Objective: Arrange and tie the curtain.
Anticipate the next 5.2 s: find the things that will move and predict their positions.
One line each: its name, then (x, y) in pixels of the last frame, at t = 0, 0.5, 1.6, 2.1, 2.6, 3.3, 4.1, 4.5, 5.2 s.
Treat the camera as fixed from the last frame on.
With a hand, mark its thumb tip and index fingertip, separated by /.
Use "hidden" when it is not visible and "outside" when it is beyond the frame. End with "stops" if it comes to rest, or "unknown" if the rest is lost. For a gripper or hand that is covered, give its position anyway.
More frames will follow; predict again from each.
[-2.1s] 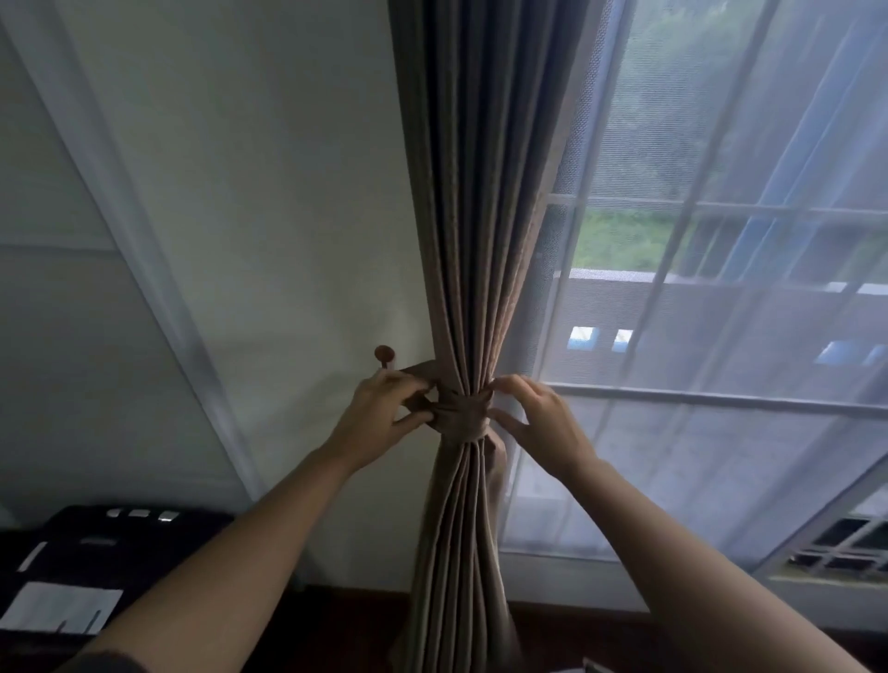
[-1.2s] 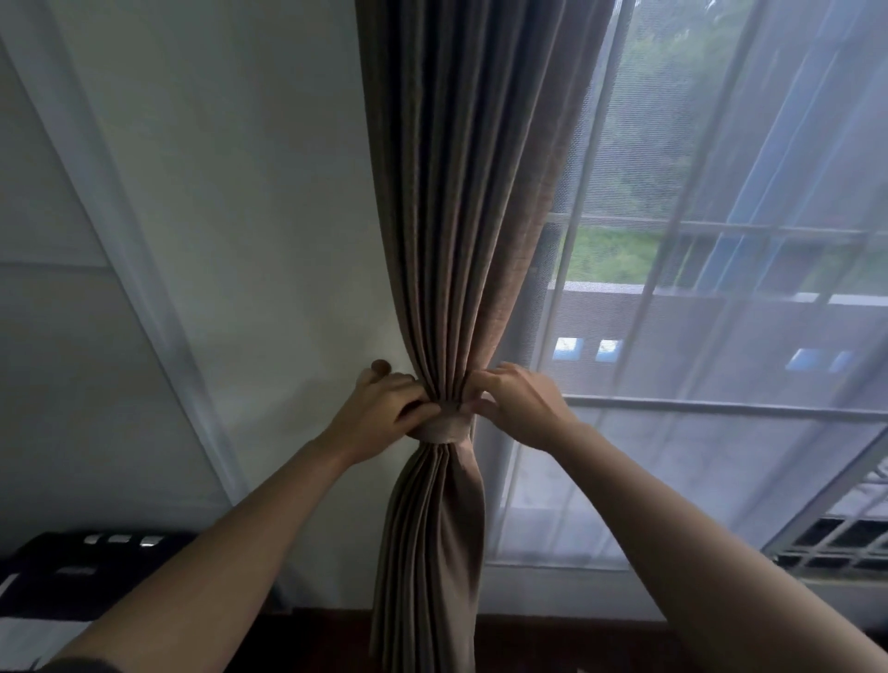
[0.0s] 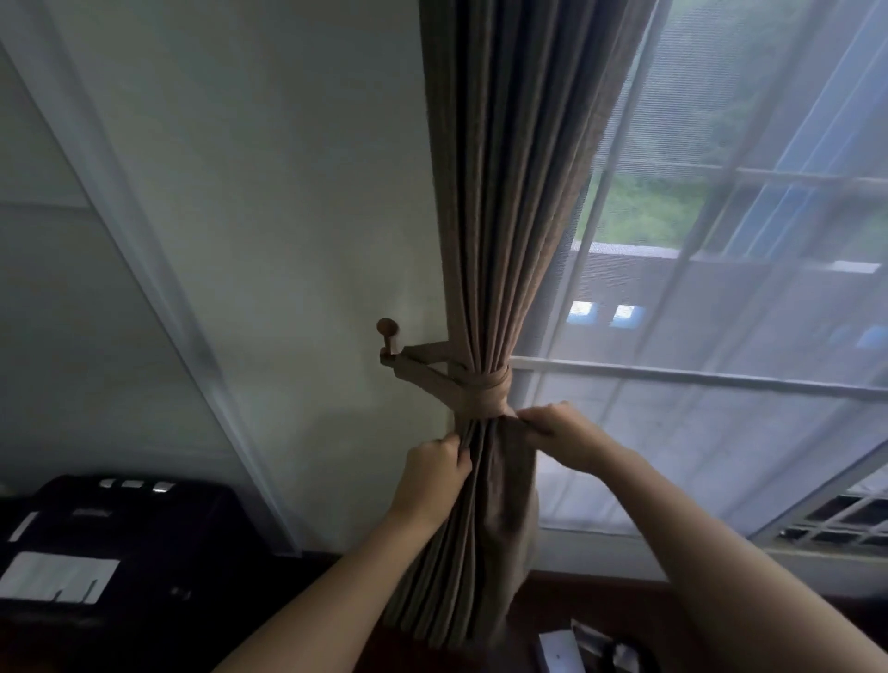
brown pleated curtain: (488, 291) (478, 288) (466, 289) (470, 289) (468, 285) (470, 282) (474, 284) stops
left hand: (463, 442)/(451, 450) (459, 433)/(441, 429) (432, 442)/(415, 458) (424, 437)/(417, 451) (427, 441)/(422, 453) (437, 440)/(427, 439) (463, 439)/(448, 440) (458, 445)/(449, 442) (452, 432)/(441, 423)
right hand: (525, 431)/(525, 436) (478, 437)/(490, 421) (455, 447)/(458, 448) (464, 437)/(470, 431) (442, 437)/(444, 437) (466, 430)/(464, 427) (487, 434)/(493, 436) (491, 439)/(492, 432) (496, 413)/(484, 444)

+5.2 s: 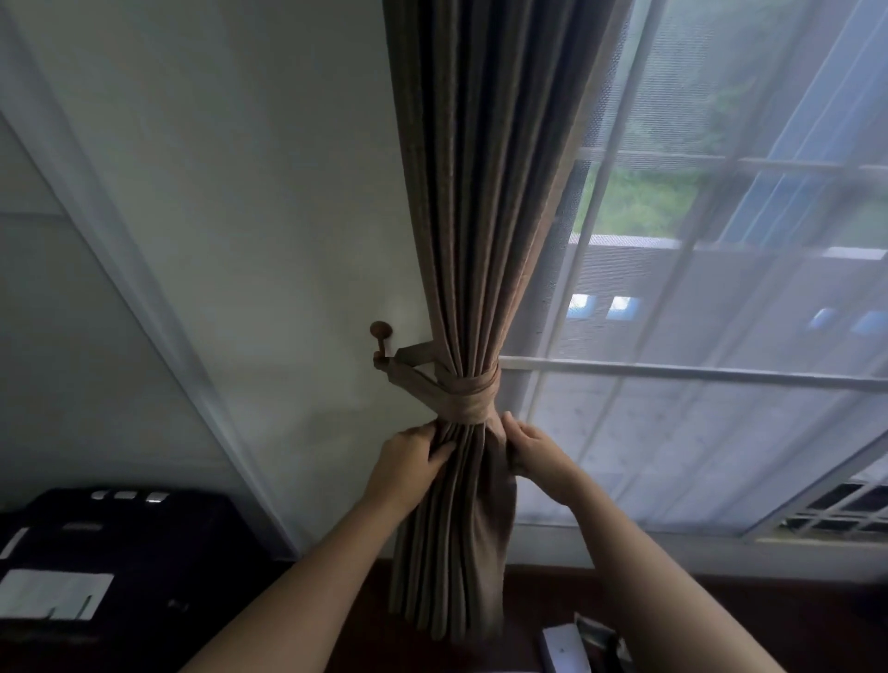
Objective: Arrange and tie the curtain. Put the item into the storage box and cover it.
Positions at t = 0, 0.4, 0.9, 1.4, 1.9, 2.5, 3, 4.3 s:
brown pleated curtain: (472, 289) (473, 289) (470, 303) (365, 461) stops
left hand: (451, 437)/(440, 428) (456, 440)/(440, 447) (435, 472)/(422, 464) (542, 668)/(512, 640) outside outside outside outside
right hand: (496, 416)/(485, 448) (495, 415)/(500, 440) (535, 465)/(539, 482) (682, 665)/outside outside outside outside outside

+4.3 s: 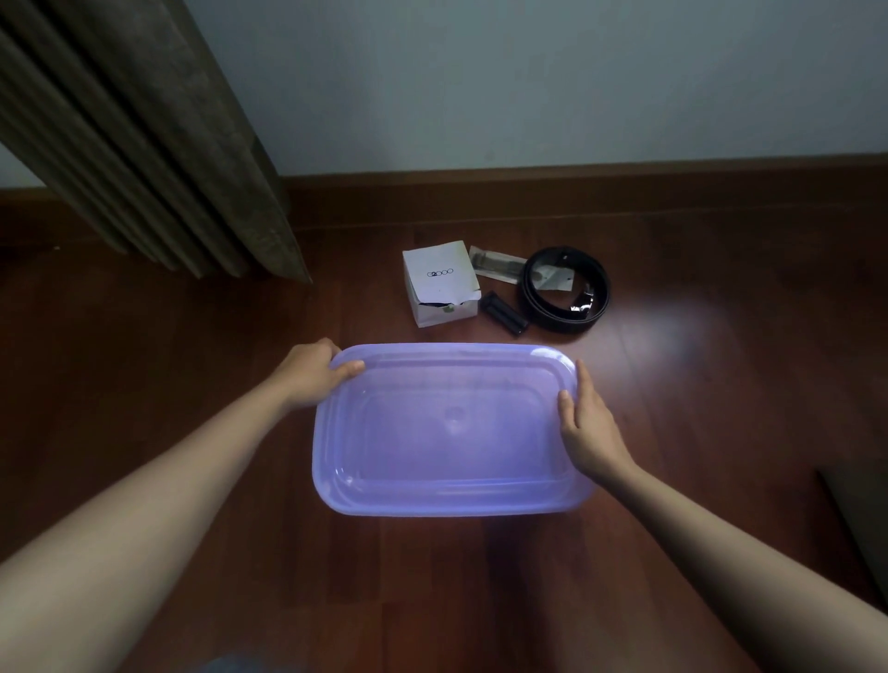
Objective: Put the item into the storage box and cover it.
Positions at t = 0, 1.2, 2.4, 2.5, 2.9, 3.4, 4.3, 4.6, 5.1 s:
purple plastic box lid: (452, 429) (303, 388) (238, 442) (231, 440) (229, 424) stops
small white cardboard box: (441, 282) (441, 282) (441, 282) (441, 282) (441, 282) (443, 278) (413, 402) (397, 409) (425, 406)
left hand: (363, 360)/(342, 363) (284, 323)/(276, 293) (177, 417)/(149, 407) (183, 405)/(147, 391) (325, 311)/(311, 288) (437, 316)/(438, 265) (369, 422)/(396, 396) (333, 462)/(374, 418) (432, 381)/(443, 316)
right hand: (560, 392)/(578, 359) (408, 258)/(405, 212) (234, 431)/(249, 380) (230, 419)/(248, 369) (356, 345)/(373, 302) (550, 387)/(566, 336) (556, 397)/(552, 362) stops

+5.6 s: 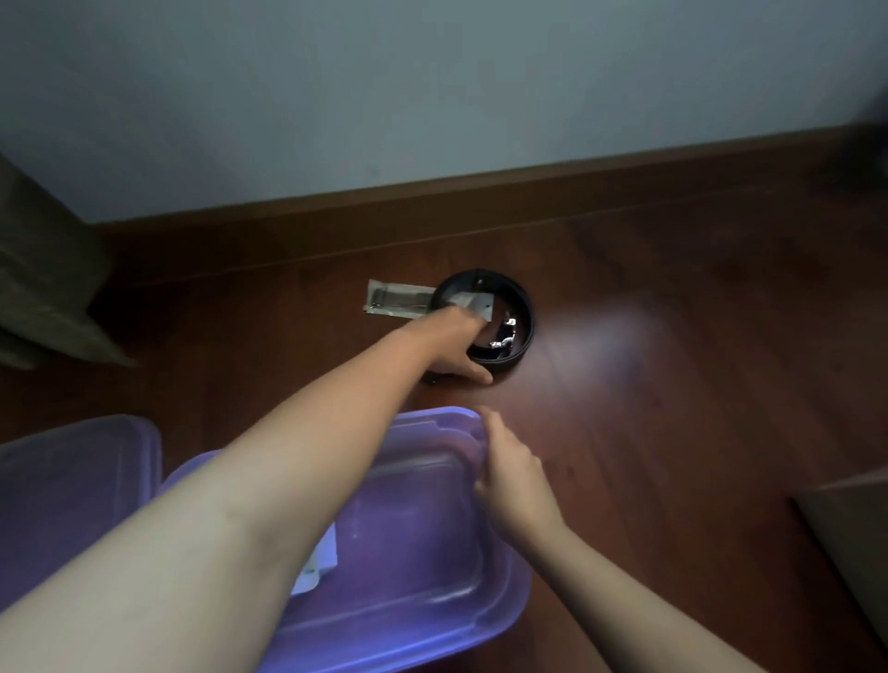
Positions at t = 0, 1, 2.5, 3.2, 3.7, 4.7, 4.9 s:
purple plastic storage box: (388, 541) (347, 566) (344, 562) (340, 564) (344, 570) (358, 545) (344, 547)
coiled black belt: (483, 321) (382, 434) (414, 519) stops
small black cylindrical case: (415, 363) (415, 363) (426, 369) (429, 368) (429, 502) (416, 505) (416, 505)
clear packet with watch strap: (420, 301) (420, 301) (420, 301) (420, 301) (420, 301) (423, 324) (407, 286)
left hand: (490, 379)/(478, 326) (380, 514)/(410, 458) (406, 365)/(414, 351) (414, 374)/(413, 370) (416, 498)/(407, 482) (411, 335)/(401, 314) (395, 311)/(396, 277)
right hand: (483, 465)/(474, 401) (481, 421)/(458, 416) (482, 430)/(470, 413) stops

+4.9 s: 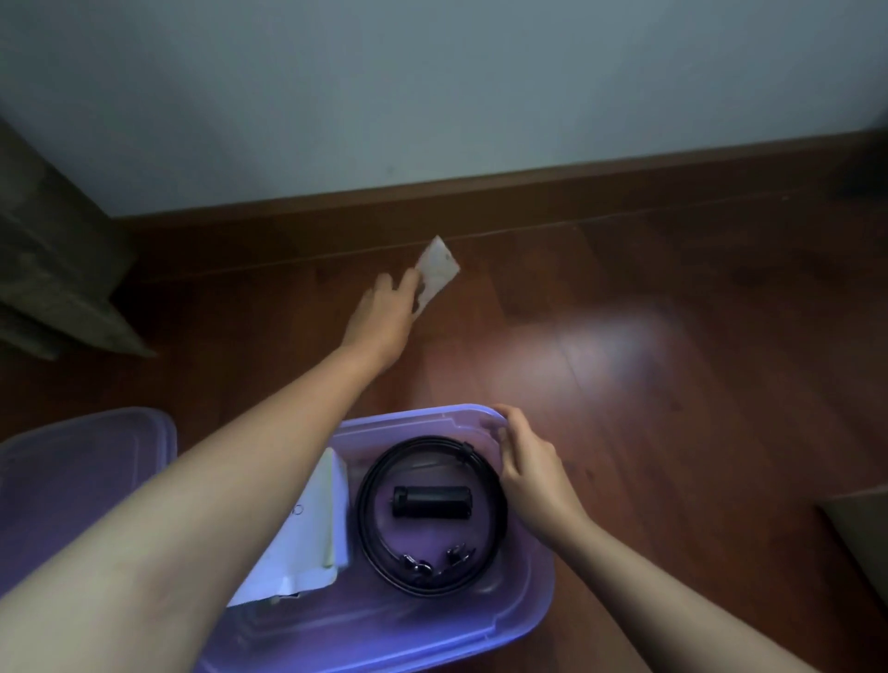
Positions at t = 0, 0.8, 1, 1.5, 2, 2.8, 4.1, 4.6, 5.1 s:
purple plastic box lid: (72, 493) (72, 493) (72, 493) (72, 493) (47, 613) outside (362, 539) stops
clear packet with watch strap: (426, 282) (375, 521) (368, 533) (358, 528) stops
left hand: (413, 307)/(414, 273) (361, 527)/(370, 459) (371, 532)/(364, 471) (187, 402)/(169, 377) outside outside (357, 437)/(363, 390) (187, 507)/(167, 481) (183, 517)/(184, 514)
right hand: (501, 431)/(488, 409) (501, 429)/(487, 414) (502, 430)/(489, 415) (394, 384)/(419, 344) (26, 596)/(72, 505) outside (495, 430)/(503, 416) (507, 477)/(526, 446) (496, 485)/(520, 458)

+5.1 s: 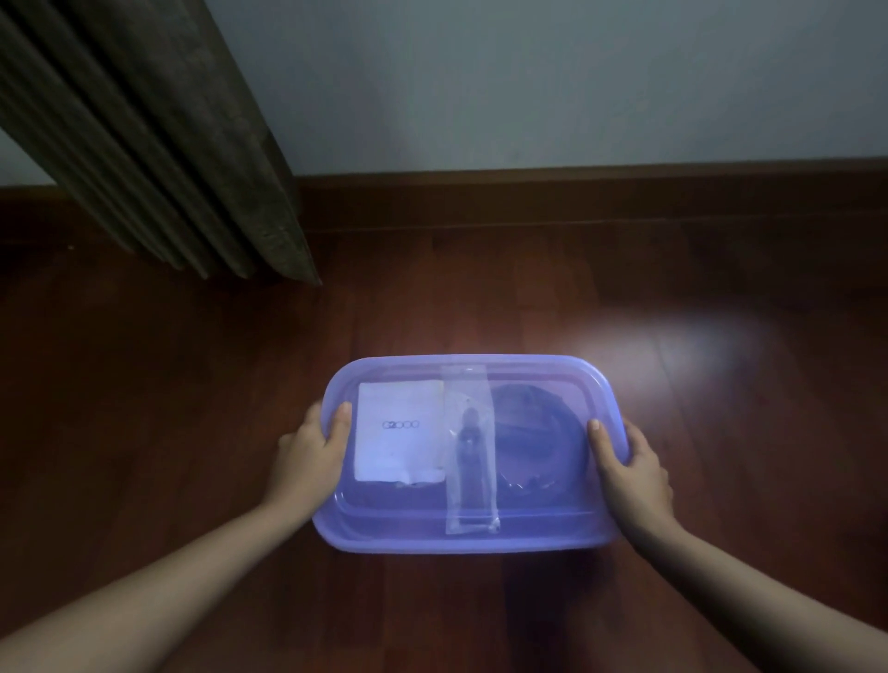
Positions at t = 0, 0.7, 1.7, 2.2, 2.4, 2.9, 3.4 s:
purple plastic storage box: (469, 459) (469, 458) outside outside outside outside (23, 266)
purple plastic box lid: (469, 452) (468, 453) outside outside outside outside outside
left hand: (341, 404)/(332, 408) (350, 367)/(359, 406) unknown
right hand: (593, 421)/(607, 413) (589, 413)/(587, 415) (38, 332)/(102, 318) (69, 330)/(88, 307) unknown

